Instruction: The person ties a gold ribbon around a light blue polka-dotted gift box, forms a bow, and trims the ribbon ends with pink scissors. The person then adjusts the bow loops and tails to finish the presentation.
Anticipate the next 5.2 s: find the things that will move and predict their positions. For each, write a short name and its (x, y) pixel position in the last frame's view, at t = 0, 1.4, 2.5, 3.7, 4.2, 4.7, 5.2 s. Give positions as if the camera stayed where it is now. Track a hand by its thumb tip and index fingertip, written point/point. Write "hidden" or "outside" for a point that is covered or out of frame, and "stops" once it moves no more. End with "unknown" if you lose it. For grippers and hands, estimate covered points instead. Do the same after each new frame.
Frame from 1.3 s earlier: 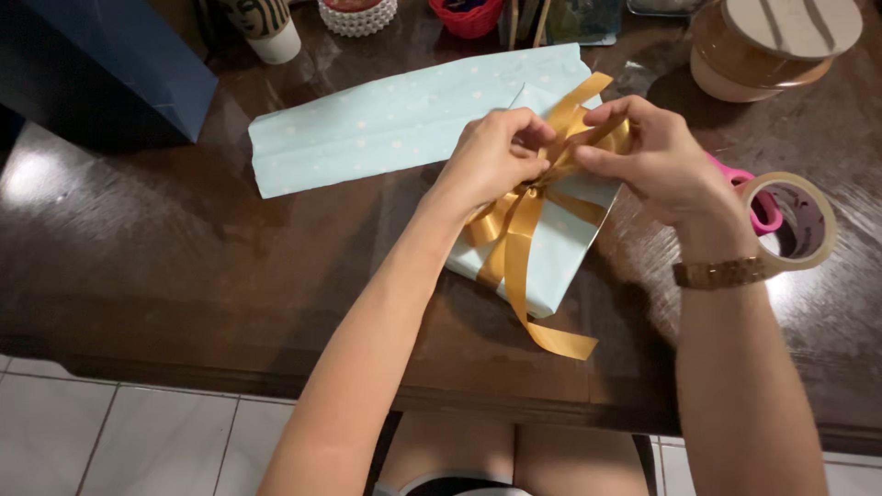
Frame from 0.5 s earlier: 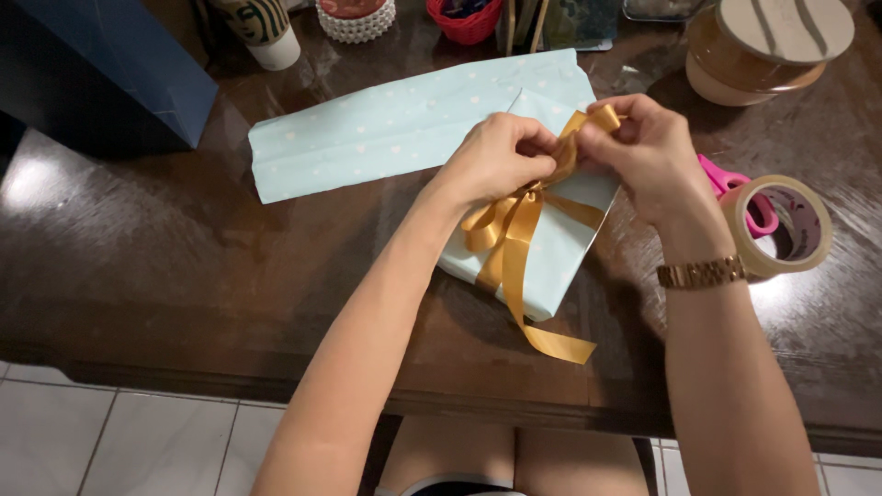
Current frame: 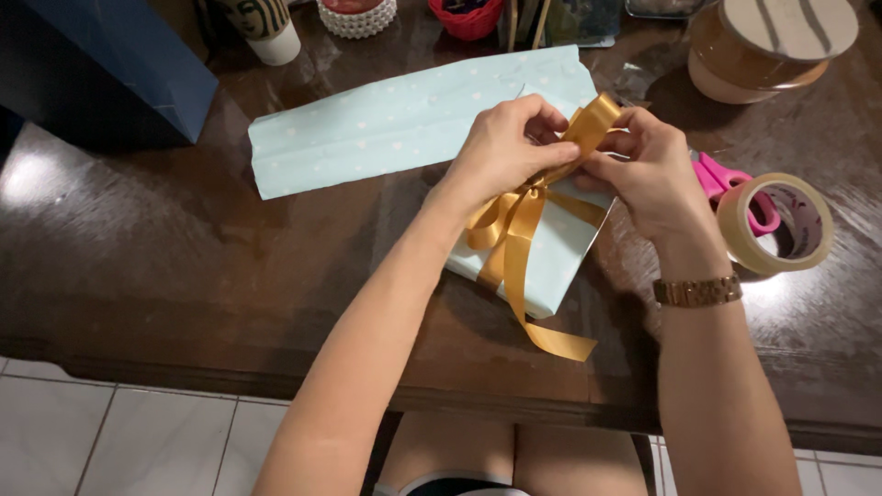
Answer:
left hand: (571, 149)/(559, 127) (546, 160)/(552, 147) (530, 181)/(524, 140) (544, 183)/(556, 177) (550, 179)/(543, 165) (574, 149)/(583, 138) (577, 126)/(570, 110)
right hand: (586, 150)/(590, 122) (561, 171)/(590, 118) (570, 187)/(547, 166) (615, 145)/(629, 123) (605, 121)/(616, 107) (666, 91)/(665, 82) (626, 128)/(606, 114)

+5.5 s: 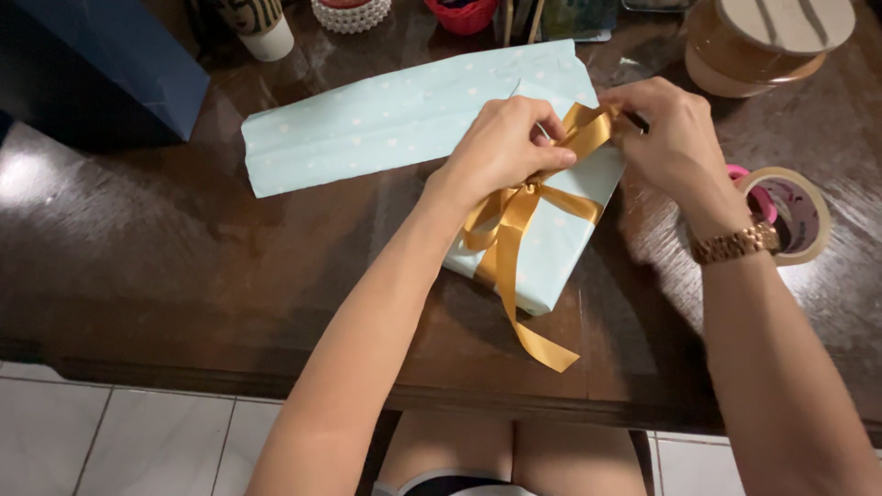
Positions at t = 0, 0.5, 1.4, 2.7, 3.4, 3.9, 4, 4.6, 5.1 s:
left hand: (566, 159)/(556, 136) (517, 197)/(496, 199) (510, 245)/(490, 248) (543, 183)/(531, 166) (534, 185)/(530, 179) (506, 217)/(495, 190) (497, 212)/(486, 198) (487, 202)/(470, 210) (487, 216)/(485, 212)
right hand: (614, 120)/(604, 92) (623, 98)/(634, 118) (539, 187)/(532, 175) (590, 168)/(589, 117) (587, 126)/(605, 107) (591, 142)/(587, 120) (588, 131)/(587, 116) (581, 124)/(590, 114) (586, 119)/(592, 112)

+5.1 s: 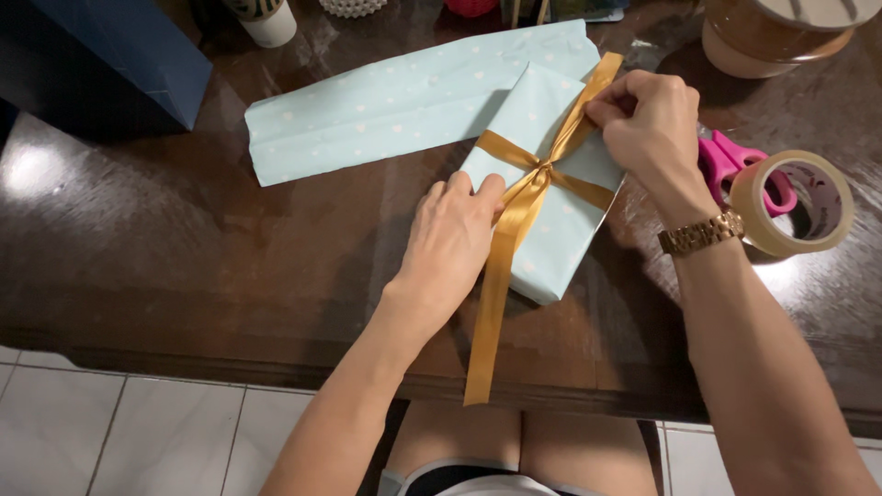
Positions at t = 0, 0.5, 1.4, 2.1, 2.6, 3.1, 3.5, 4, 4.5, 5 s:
light blue wrapped gift box: (544, 183) (544, 183) (544, 183) (566, 177) (594, 201) (586, 198) (580, 160) stops
gold satin ribbon: (544, 167) (546, 170) (542, 168) (564, 169) (595, 179) (572, 184) (572, 172) (586, 184) (584, 181) (574, 136)
left hand: (491, 207)/(489, 203) (488, 180)/(469, 182) (536, 111)/(547, 103) (523, 113)/(455, 74) (464, 143)/(384, 96) (471, 226)/(467, 203) (489, 253)/(498, 218) (479, 254)/(488, 225) (503, 280)/(520, 236) (558, 162)/(532, 128)
right hand: (595, 105)/(601, 98) (606, 103)/(620, 86) (613, 110)/(631, 103) (635, 93)/(639, 87) (599, 147)/(584, 99) (572, 243)/(591, 164) (610, 203)/(604, 150) (510, 273)/(508, 232) (693, 188)/(702, 172) (676, 130)/(670, 83)

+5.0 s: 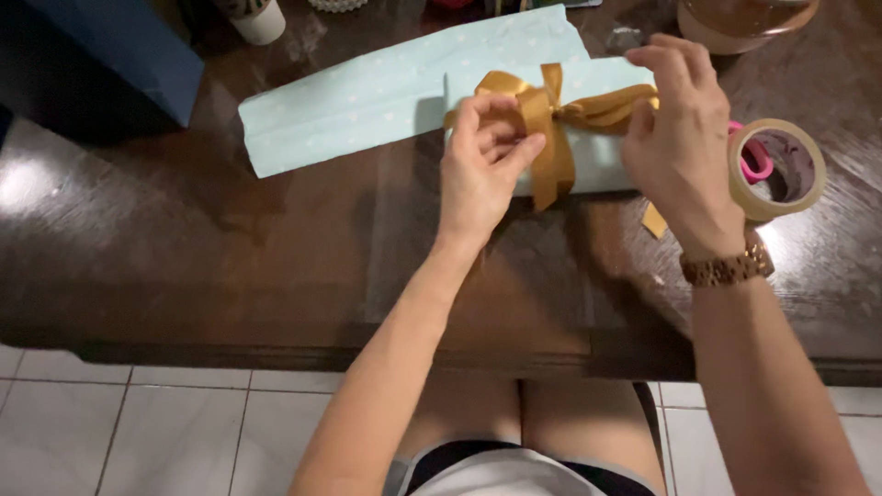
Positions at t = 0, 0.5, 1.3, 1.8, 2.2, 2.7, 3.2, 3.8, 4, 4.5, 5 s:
gold satin ribbon: (554, 113) (551, 111) (560, 116) (559, 116) (559, 115) (553, 114) (556, 118) (567, 115) (576, 107) stops
left hand: (539, 139)/(514, 107) (514, 205)/(538, 186) (502, 170)/(497, 160) (470, 181)/(491, 142) (490, 175)/(492, 156) (503, 189)/(501, 144) (502, 220)/(540, 160) (575, 132)/(583, 125) (582, 119)/(592, 105) (591, 108)/(595, 73) (580, 111)/(588, 82)
right hand: (650, 102)/(641, 55) (561, 229)/(543, 220) (520, 164)/(513, 169) (515, 156)/(519, 153) (687, 106)/(695, 44) (569, 159)/(575, 140) (550, 150)/(562, 147) (576, 122)/(567, 133) (640, 87)/(612, 111) (615, 78)/(616, 67) (609, 78)/(609, 72)

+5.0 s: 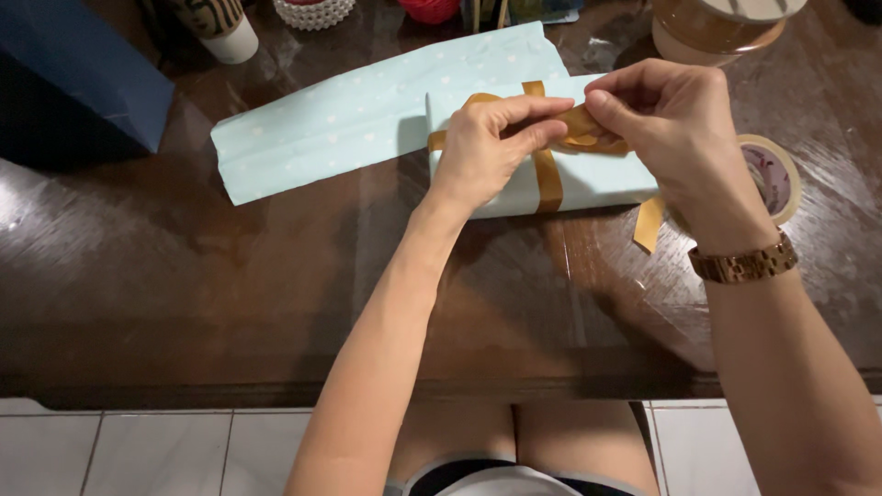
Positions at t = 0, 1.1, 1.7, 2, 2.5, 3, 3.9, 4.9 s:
roll of clear tape: (748, 182) (757, 188) (816, 197) (814, 195) (800, 189) stops
left hand: (564, 128)/(571, 99) (566, 123)/(567, 114) (564, 133)/(567, 124) (569, 134)/(568, 127) (566, 139)/(563, 133) (564, 131)/(543, 99) (553, 134)/(564, 112) (551, 132)/(560, 109)
right hand: (592, 97)/(591, 89) (673, 125)/(673, 103) (627, 124)/(620, 101) (723, 158)/(719, 149) (659, 124)/(661, 101) (572, 148)/(578, 121) (585, 131)/(581, 107) (569, 139)/(566, 100)

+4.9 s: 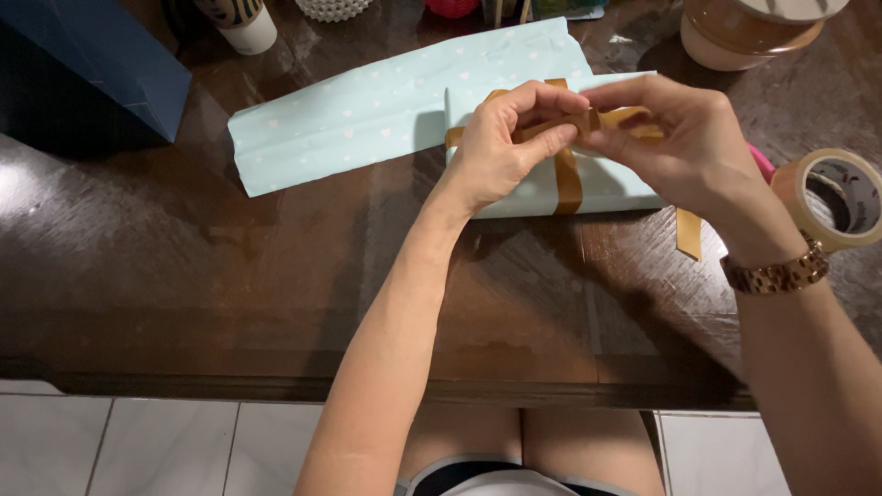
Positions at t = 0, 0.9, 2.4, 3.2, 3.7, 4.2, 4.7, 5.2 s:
left hand: (574, 132)/(584, 109) (592, 149)/(589, 102) (567, 136)/(564, 126) (574, 141)/(570, 129) (578, 139)/(574, 128) (565, 124)/(567, 94) (560, 125)/(554, 102) (566, 124)/(569, 100)
right hand: (592, 140)/(590, 100) (596, 130)/(594, 107) (591, 136)/(596, 121) (595, 134)/(599, 120) (597, 135)/(595, 117) (582, 116)/(580, 93) (587, 105)/(586, 78) (593, 114)/(599, 93)

